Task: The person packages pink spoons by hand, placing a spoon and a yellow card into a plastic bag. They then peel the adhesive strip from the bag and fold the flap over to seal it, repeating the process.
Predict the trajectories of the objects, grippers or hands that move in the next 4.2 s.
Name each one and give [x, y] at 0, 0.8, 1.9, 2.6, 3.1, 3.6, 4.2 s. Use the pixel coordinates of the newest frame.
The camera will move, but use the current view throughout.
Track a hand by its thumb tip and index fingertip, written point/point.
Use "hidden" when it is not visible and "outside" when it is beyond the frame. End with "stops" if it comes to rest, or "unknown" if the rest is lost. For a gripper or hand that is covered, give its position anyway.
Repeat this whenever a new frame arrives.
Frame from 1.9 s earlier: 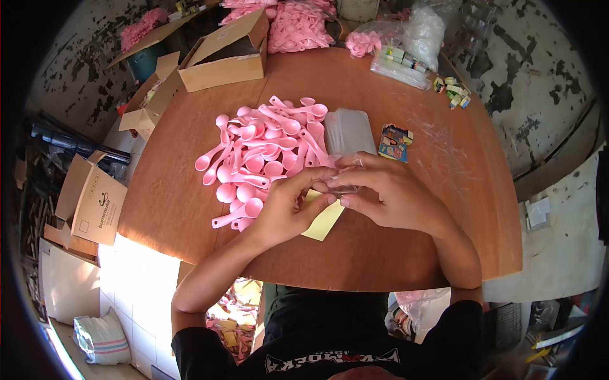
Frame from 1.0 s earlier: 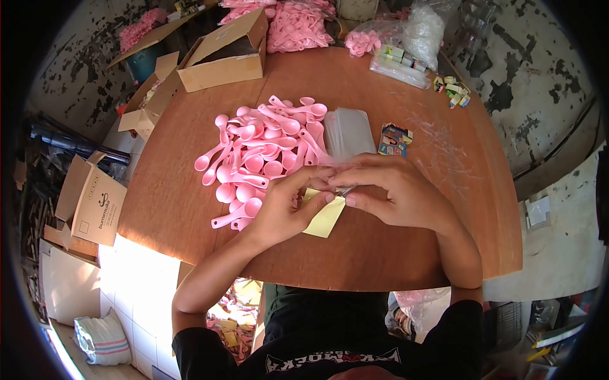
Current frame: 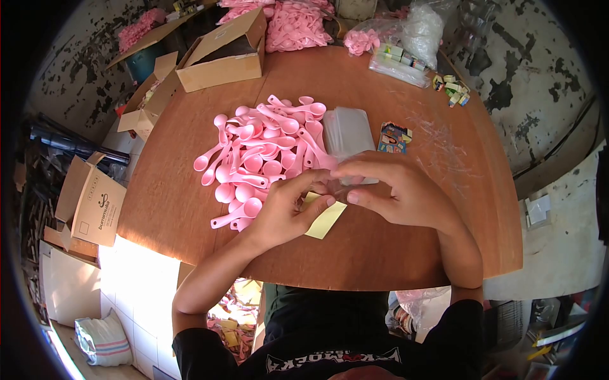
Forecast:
right hand: [352, 196]/[337, 168] [347, 201]/[335, 180] [345, 202]/[336, 184] [349, 190]/[344, 181] [349, 192]/[344, 182] [347, 192]/[340, 172] [345, 195]/[335, 172]

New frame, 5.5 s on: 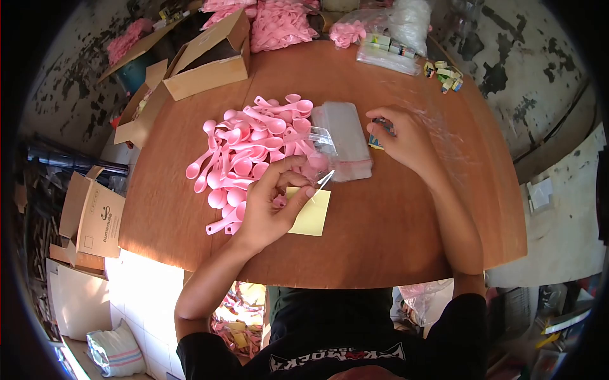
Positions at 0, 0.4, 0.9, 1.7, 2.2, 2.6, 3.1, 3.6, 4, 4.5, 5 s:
clear plastic bag with yellow card: [314, 190] [314, 187] [314, 188] [332, 227] [339, 227] [333, 212] [311, 189] [324, 201] [324, 204] [322, 210] [324, 210]
pink plastic spoon: hidden hidden hidden [274, 107] [355, 106] [377, 133] [395, 137] [372, 128] [345, 153] [331, 170] [325, 179]
left hand: [311, 191]/[304, 162] [309, 188]/[303, 160] [308, 190]/[303, 160] [336, 228]/[343, 197] [337, 230]/[346, 201] [334, 216]/[338, 187] [312, 181]/[307, 157] [321, 197]/[319, 169] [321, 200]/[320, 170] stops
right hand: [371, 125]/[372, 117] [388, 123]/[387, 113] [376, 127]/[376, 116] [275, 118]/[270, 109] [352, 117]/[346, 112] [375, 129]/[366, 118] [394, 119]/[376, 122] [380, 122]/[407, 90] [354, 148]/[370, 114] [339, 165]/[346, 136] [343, 167]/[338, 147]

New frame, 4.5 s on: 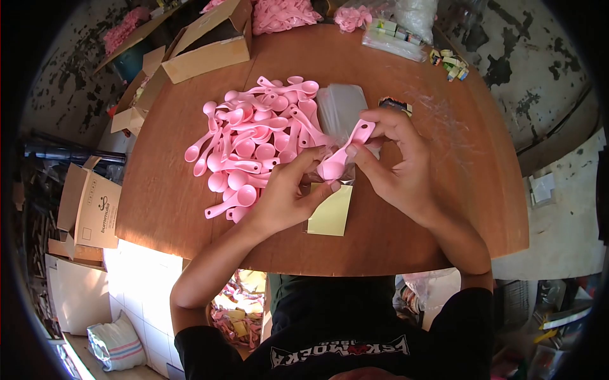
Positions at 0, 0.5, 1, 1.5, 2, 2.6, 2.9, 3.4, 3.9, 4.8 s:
clear plastic bag with yellow card: [332, 195] [334, 195] [339, 196] [389, 159] [343, 288] [343, 336] [330, 342] [316, 327] [346, 300] [344, 227]
pink plastic spoon: [345, 152] [340, 162] [340, 176] [376, 156] [340, 272] [328, 301] [323, 311] [317, 326] [321, 294] [329, 229]
thin adhesive backing strip: hidden hidden hidden hidden hidden [344, 325] [394, 357] [453, 161] hidden hidden
left hand: [336, 186]/[331, 150] [333, 189]/[330, 154] [337, 196]/[334, 163] [323, 173]/[319, 136] [338, 249]/[348, 228] [323, 334]/[340, 329] [318, 340]/[323, 343] [298, 321]/[294, 308] [329, 296]/[319, 288] [328, 231]/[327, 209]
right hand: [354, 148]/[363, 117] [359, 149]/[354, 127] [358, 157]/[347, 144] [421, 148]/[414, 126] [366, 255]/[358, 239] [360, 330]/[363, 334] [409, 347]/[409, 349] [452, 169]/[453, 161] [333, 310]/[332, 284] [357, 225]/[351, 212]

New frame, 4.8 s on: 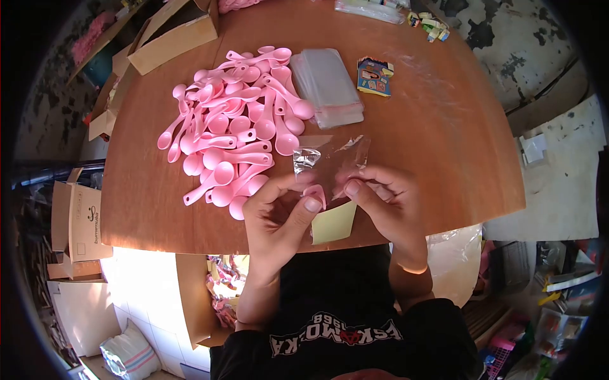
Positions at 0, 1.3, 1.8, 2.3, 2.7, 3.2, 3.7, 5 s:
clear plastic bag with yellow card: [332, 193] [337, 219] hidden hidden hidden hidden hidden hidden
clear plastic bag: [329, 85] [329, 85] [329, 85] [329, 85] [329, 85] [331, 88] [323, 149] [310, 149]
left hand: [314, 199]/[310, 175] [319, 210]/[314, 182] [234, 289]/[235, 273] [337, 318]/[347, 300] [318, 163]/[323, 138] [315, 129]/[312, 94] [312, 144]/[314, 123] [310, 145]/[315, 136]
right hand: [346, 190]/[338, 177] [351, 198]/[348, 178] [406, 211]/[399, 174] [331, 136]/[339, 98] [339, 133]/[342, 102] [350, 133]/[353, 100] [378, 105]/[382, 78] [367, 112]/[354, 99]

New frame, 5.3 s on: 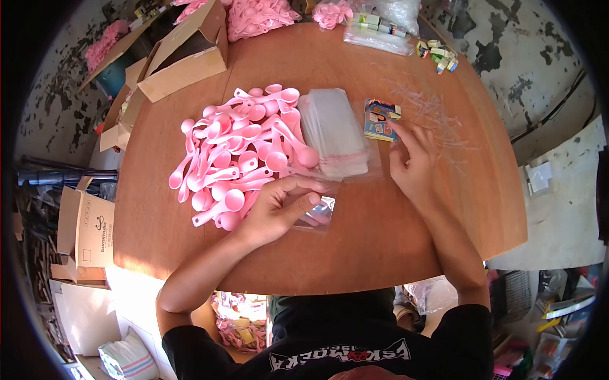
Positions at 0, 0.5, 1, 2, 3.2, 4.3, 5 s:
clear plastic bag: [314, 204] [314, 202] [314, 206] [312, 207] [313, 206] [320, 230] [360, 57]
yellow card with blue printed front: [382, 121] [382, 121] [382, 121] [382, 120] [397, 123] [331, 205] [356, 77]
left hand: [317, 200]/[323, 191] [317, 203]/[325, 194] [316, 203]/[324, 195] [314, 205]/[322, 194] [312, 191]/[323, 192] [331, 222]/[329, 220] [392, 79]/[384, 60]
right hand: [397, 148]/[391, 125] [387, 145]/[388, 134] [388, 142]/[389, 136] [390, 142]/[389, 136] [421, 138]/[428, 126] [361, 200]/[357, 189] [432, 61]/[412, 45]

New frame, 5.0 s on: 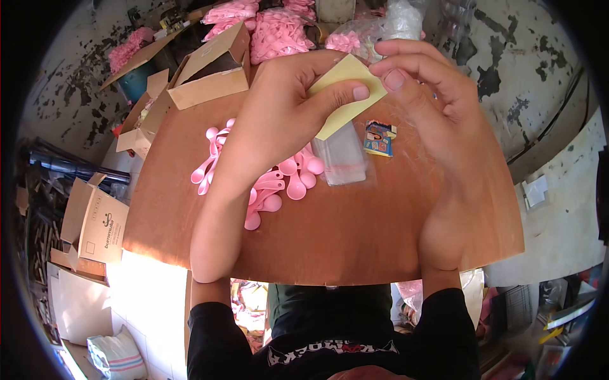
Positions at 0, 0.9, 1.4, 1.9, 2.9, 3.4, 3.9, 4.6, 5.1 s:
clear plastic bag: [350, 81] [330, 78] [289, 60] [305, 64] [347, 95] [344, 98] [344, 122] [347, 129] [347, 136]
yellow card with blue printed front: [344, 93] [299, 103] [274, 109] [271, 133] [319, 133] [313, 141] [321, 154] [307, 172] [325, 169]
pink plastic spoon: hidden hidden [296, 141] [349, 88] [367, 79] [340, 108] [344, 135] [345, 144] [346, 152]
left hand: [361, 91]/[361, 81] [314, 88]/[345, 41] [268, 91]/[291, 32] [293, 93]/[299, 41] [345, 85]/[355, 81] [332, 77]/[339, 77] [340, 100]/[347, 94] [342, 119]/[342, 118] [337, 136]/[350, 121]
right hand: [383, 78]/[374, 70] [354, 104]/[337, 64] [297, 148]/[292, 134] [352, 78]/[366, 41] [375, 76]/[405, 44] [361, 85]/[364, 75] [361, 96]/[364, 90] [359, 105]/[367, 103] [364, 108]/[373, 108]

